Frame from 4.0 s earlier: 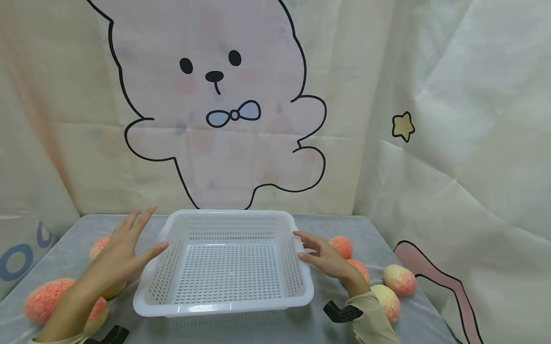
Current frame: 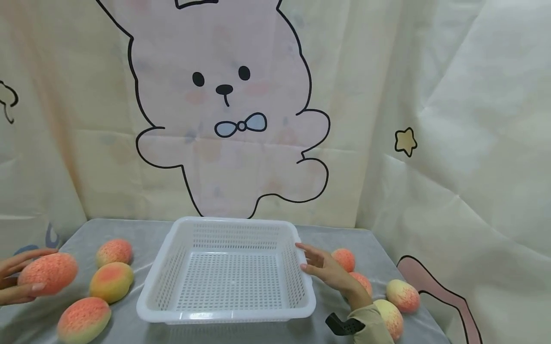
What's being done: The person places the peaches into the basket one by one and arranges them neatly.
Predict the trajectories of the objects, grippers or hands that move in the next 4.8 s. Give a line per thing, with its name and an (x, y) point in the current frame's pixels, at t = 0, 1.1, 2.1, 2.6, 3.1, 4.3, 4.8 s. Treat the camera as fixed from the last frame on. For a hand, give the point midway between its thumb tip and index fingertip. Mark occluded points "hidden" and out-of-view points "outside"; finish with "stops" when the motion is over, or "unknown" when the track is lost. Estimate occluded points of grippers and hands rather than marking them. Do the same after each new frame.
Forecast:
speckled pink-red peach: hidden (158, 227) (196, 237) (199, 242) (198, 248) stops

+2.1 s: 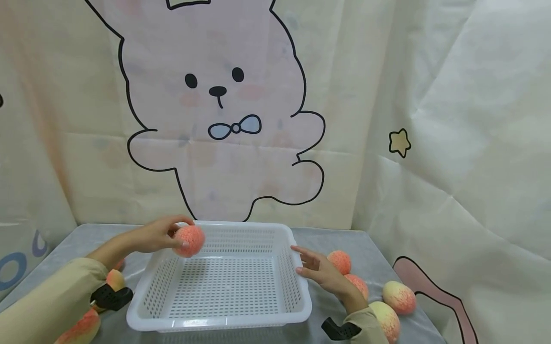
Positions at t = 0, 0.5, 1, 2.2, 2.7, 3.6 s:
speckled pink-red peach: (189, 241) (192, 246) (191, 253) stops
left hand: (194, 238) (195, 246) (196, 250) (194, 241) (183, 233) (137, 233)

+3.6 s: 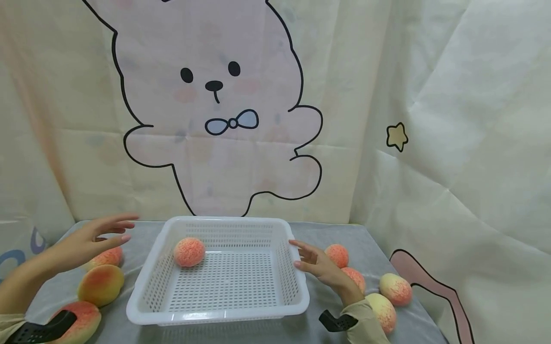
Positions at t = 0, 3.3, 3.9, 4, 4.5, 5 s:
pink and cream peach: (76, 323) (66, 299) (115, 259) (124, 255) (152, 249) (172, 255)
left hand: (135, 229) (73, 286) (117, 250) (126, 247) (157, 243) (178, 252)

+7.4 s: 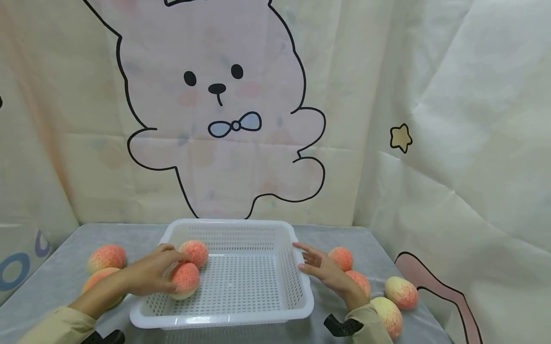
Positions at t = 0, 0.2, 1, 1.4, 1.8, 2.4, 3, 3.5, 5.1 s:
left hand: (188, 280) (188, 280) (189, 278) (190, 273) (189, 266) (164, 251) (115, 239) (103, 244) unknown

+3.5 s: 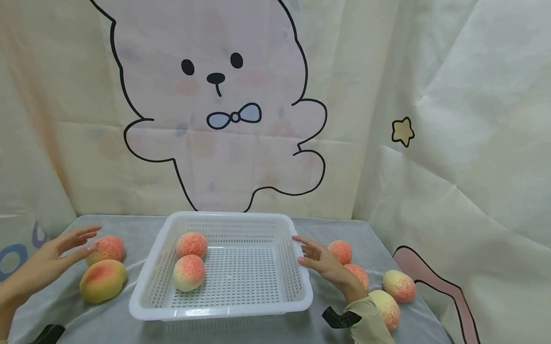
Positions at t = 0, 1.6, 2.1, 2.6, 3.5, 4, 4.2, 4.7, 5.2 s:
yellow peach with red blush: (103, 281) hidden hidden (100, 276) (110, 254) (153, 241) (169, 239) (204, 235) (212, 240)

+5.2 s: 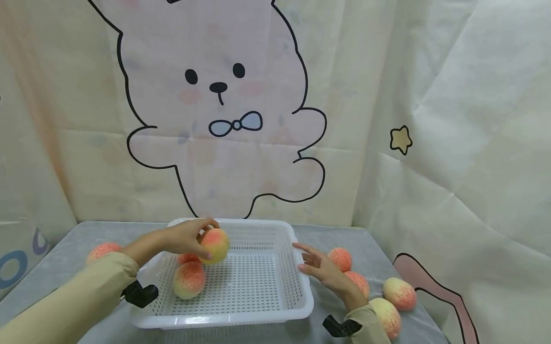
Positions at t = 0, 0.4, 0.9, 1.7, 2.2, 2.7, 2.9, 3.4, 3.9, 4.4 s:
yellow peach with red blush: (214, 246) (214, 249) (217, 257) (217, 266) stops
left hand: (219, 247) (220, 249) (222, 257) (217, 258) (217, 243) (203, 238) (194, 235) (177, 230) (147, 228) (122, 231)

